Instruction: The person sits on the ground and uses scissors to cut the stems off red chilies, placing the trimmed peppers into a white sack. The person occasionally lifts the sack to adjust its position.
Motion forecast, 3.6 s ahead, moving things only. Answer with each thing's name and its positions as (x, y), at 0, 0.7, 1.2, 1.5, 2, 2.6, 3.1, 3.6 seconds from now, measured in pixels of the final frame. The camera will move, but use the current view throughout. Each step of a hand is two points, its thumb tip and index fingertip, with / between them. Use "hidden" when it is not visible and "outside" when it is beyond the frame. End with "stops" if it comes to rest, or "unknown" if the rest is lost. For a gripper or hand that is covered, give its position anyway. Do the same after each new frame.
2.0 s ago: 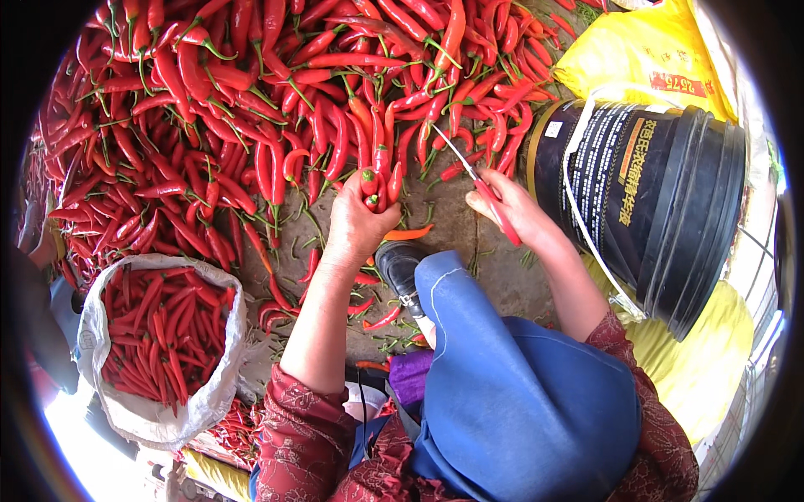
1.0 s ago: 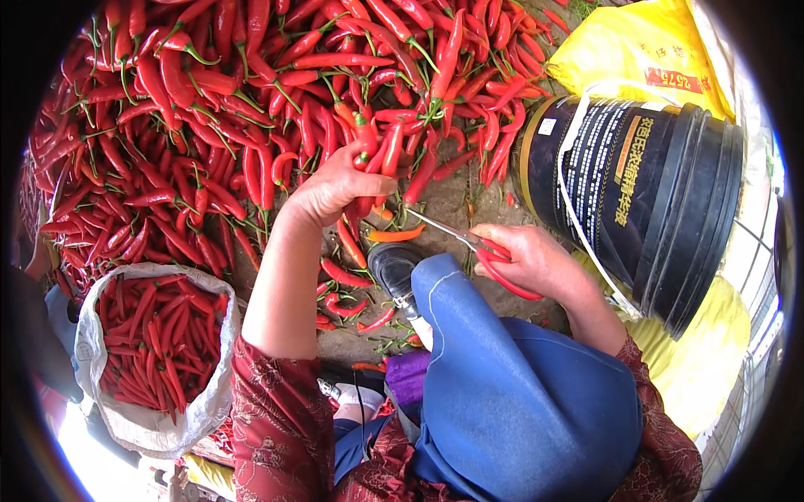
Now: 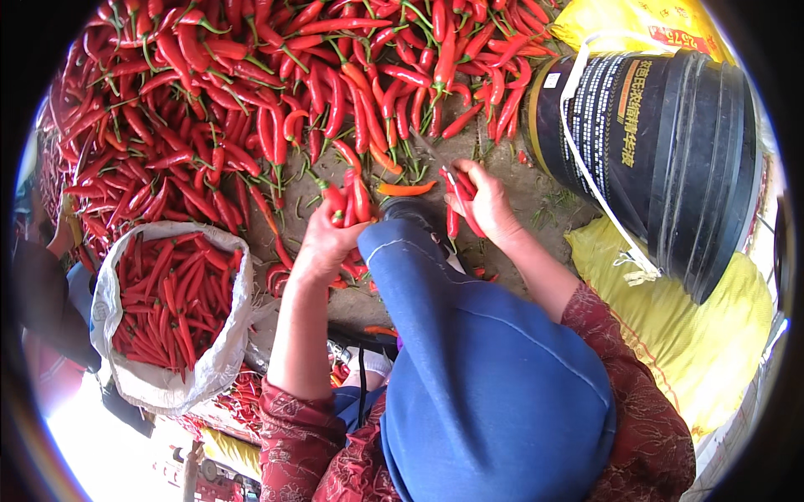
red-handled scissors: (450, 174) (412, 154) (375, 206) (390, 204) (478, 157) (485, 148) (484, 146) (468, 130)
bunch of red chilies: (348, 202) (317, 194) (289, 200) (304, 196) (304, 195) (321, 192) stops
left hand: (377, 223)/(369, 204) (333, 190)/(322, 169) (283, 191)/(278, 168) (304, 186)/(297, 167) (301, 182)/(297, 160) (326, 181)/(323, 158) stops
right hand: (446, 194)/(451, 168) (400, 199)/(405, 156) (383, 219)/(376, 227) (399, 216)/(381, 218) (477, 164)/(465, 163) (485, 161)/(475, 154) (484, 159)/(474, 154) (463, 145)/(457, 144)

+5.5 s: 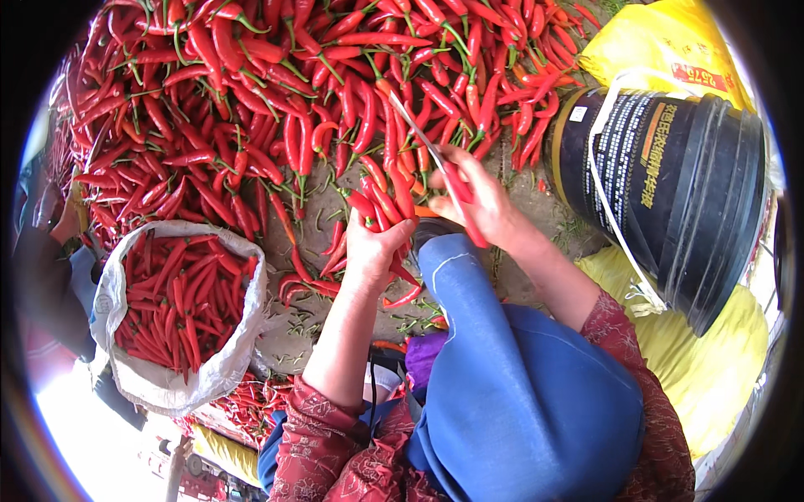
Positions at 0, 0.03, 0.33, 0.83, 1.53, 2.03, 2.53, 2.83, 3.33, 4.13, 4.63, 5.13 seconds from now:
red-handled scissors: (441, 161) (439, 163) (441, 193) (407, 157) (438, 211) (419, 215) (511, 198) (504, 198) (486, 89) (445, 106) (450, 165) (419, 193)
bunch of red chilies: (381, 207) (375, 206) (371, 204) (388, 202) (312, 199) (332, 201) (339, 213) (340, 212) (376, 206) (384, 206) (335, 213) (343, 212)
left hand: (412, 223)/(387, 196) (407, 222)/(381, 198) (395, 219)/(376, 201) (424, 220)/(403, 195) (300, 192)/(308, 162) (336, 196)/(335, 165) (342, 206)/(341, 180) (346, 208)/(347, 183) (386, 211)/(395, 183) (396, 221)/(403, 184) (333, 215)/(343, 176) (337, 211)/(347, 182)
right hand: (430, 207)/(433, 156) (436, 208)/(441, 157) (446, 234)/(446, 180) (401, 196)/(407, 149) (443, 223)/(422, 222) (430, 223)/(409, 230) (511, 211)/(501, 205) (500, 209)/(494, 209) (485, 109)/(497, 85) (450, 120)/(449, 93) (435, 190)/(440, 155) (414, 219)/(418, 185)

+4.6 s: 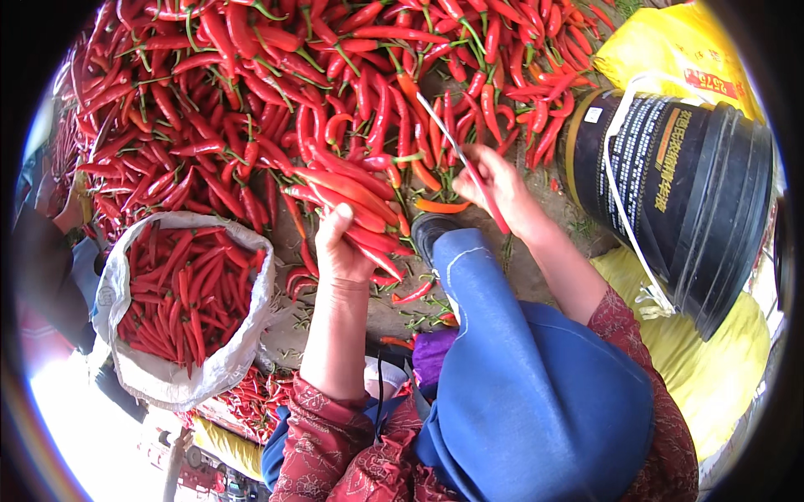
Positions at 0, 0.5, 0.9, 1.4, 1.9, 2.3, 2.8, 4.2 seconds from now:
red-handled scissors: (465, 161) (433, 188) (461, 114) (444, 92) (397, 87) (402, 144) (431, 146) (406, 207)
bunch of red chilies: (349, 206) (356, 205) (362, 203) (370, 209) (378, 210) (384, 221) (184, 264) hidden
left hand: (347, 209)/(357, 169) (351, 204)/(360, 175) (376, 213)/(373, 172) (384, 220)/(383, 178) (391, 225)/(394, 178) (391, 246)/(401, 199) (198, 285)/(180, 261) (286, 439)/(258, 425)
right hand: (450, 186)/(455, 150) (428, 215)/(432, 180) (456, 141)/(473, 103) (447, 114)/(455, 90) (404, 108)/(402, 76) (407, 184)/(391, 142) (432, 183)/(422, 140) (492, 284)/(480, 247)

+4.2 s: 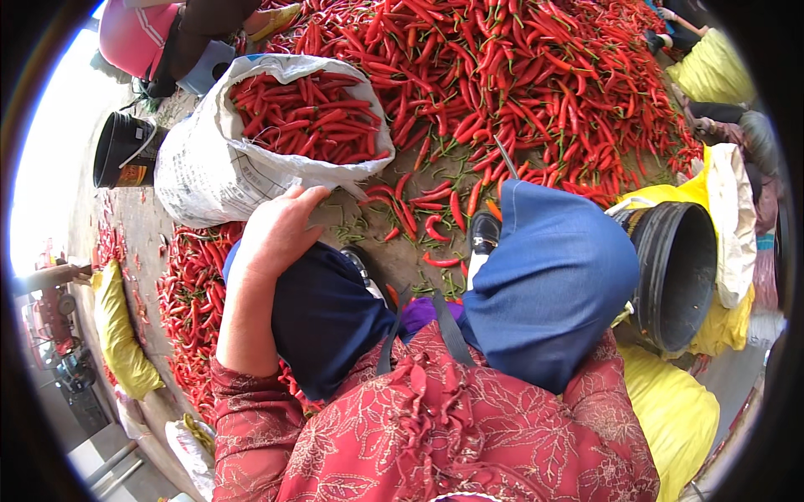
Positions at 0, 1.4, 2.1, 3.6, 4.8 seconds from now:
red-handled scissors: (513, 172) (512, 141) (517, 143) (463, 177) (485, 169)
left hand: (317, 230)/(323, 193) (424, 190)/(428, 189) (457, 139)/(463, 136) (431, 176)/(429, 172) (431, 197)/(429, 195)
right hand: (527, 242)/(527, 224) (503, 150)/(504, 140) (510, 151)/(510, 141) (465, 195)/(464, 177) (480, 175)/(479, 170)

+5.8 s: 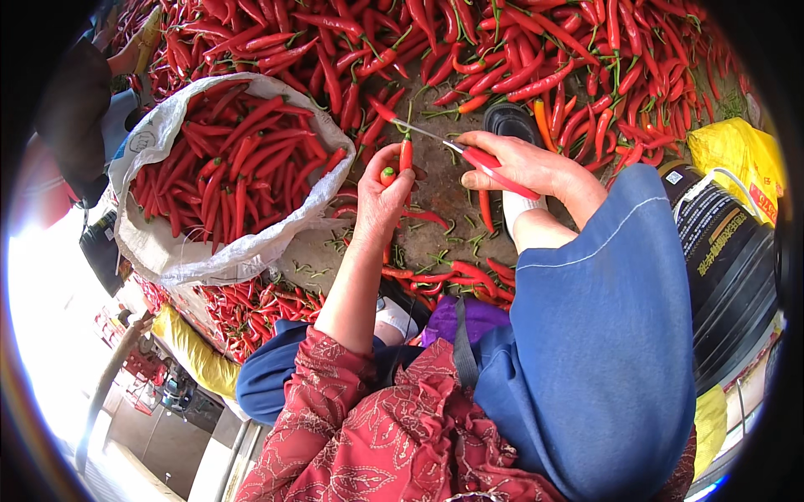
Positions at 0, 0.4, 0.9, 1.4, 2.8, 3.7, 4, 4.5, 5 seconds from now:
red-handled scissors: (461, 151) (464, 154) (489, 136) (457, 154) (416, 102) (413, 131) (404, 135) (414, 141) (424, 134)
bunch of red chilies: (397, 169) (408, 168) (388, 118) (337, 141) (354, 115) (295, 123) (319, 141) (321, 139) (244, 196)
left hand: (408, 169)/(404, 147) (418, 176)/(418, 154) (385, 125)/(380, 114) (333, 130)/(321, 122) (365, 120)/(350, 109) (296, 108)/(285, 104) (313, 130)/(307, 122) (326, 130)/(310, 116) (252, 205)/(240, 193)
right hand: (463, 185)/(462, 141) (467, 181)/(463, 146) (481, 152)/(480, 136) (462, 171)/(450, 164) (408, 120)/(423, 102) (417, 132)/(424, 157) (410, 132)/(407, 158) (417, 150)/(414, 162) (427, 152)/(423, 152)

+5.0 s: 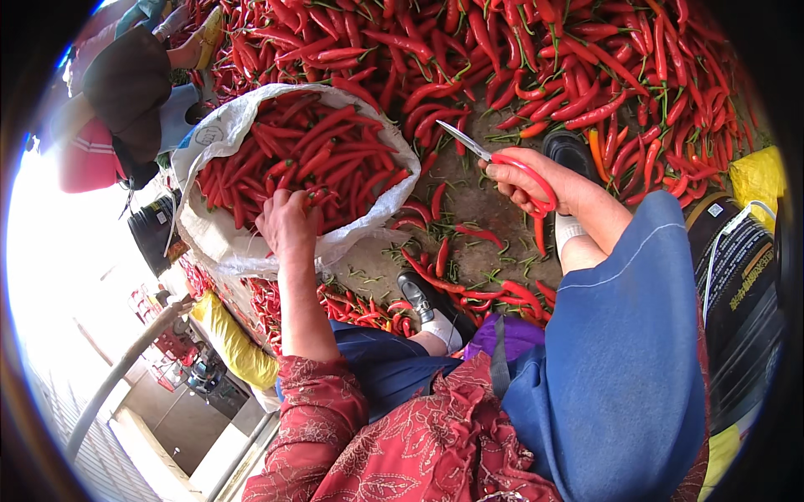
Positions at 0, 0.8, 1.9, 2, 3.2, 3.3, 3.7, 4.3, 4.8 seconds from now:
red-handled scissors: (486, 157) (494, 156) (517, 135) (519, 133) (626, 144) (609, 147) (587, 165) (620, 172) (613, 186)
bunch of red chilies: hidden hidden (438, 118) (439, 118) (514, 85) (497, 98) (535, 140) (576, 112) (515, 98)
left hand: (316, 209)/(305, 196) (362, 97)/(341, 88) (444, 145)/(422, 115) (444, 144)/(423, 115) (519, 92)/(509, 78) (511, 100)/(500, 89) (549, 143)/(542, 136) (584, 100)/(576, 72) (519, 89)/(502, 72)
right hand: (489, 174)/(484, 174) (496, 172)/(488, 170) (515, 151)/(510, 149) (516, 149)/(510, 147) (623, 159)/(613, 143) (607, 170)/(600, 146) (583, 190)/(578, 155) (620, 183)/(618, 172) (620, 194)/(599, 188)

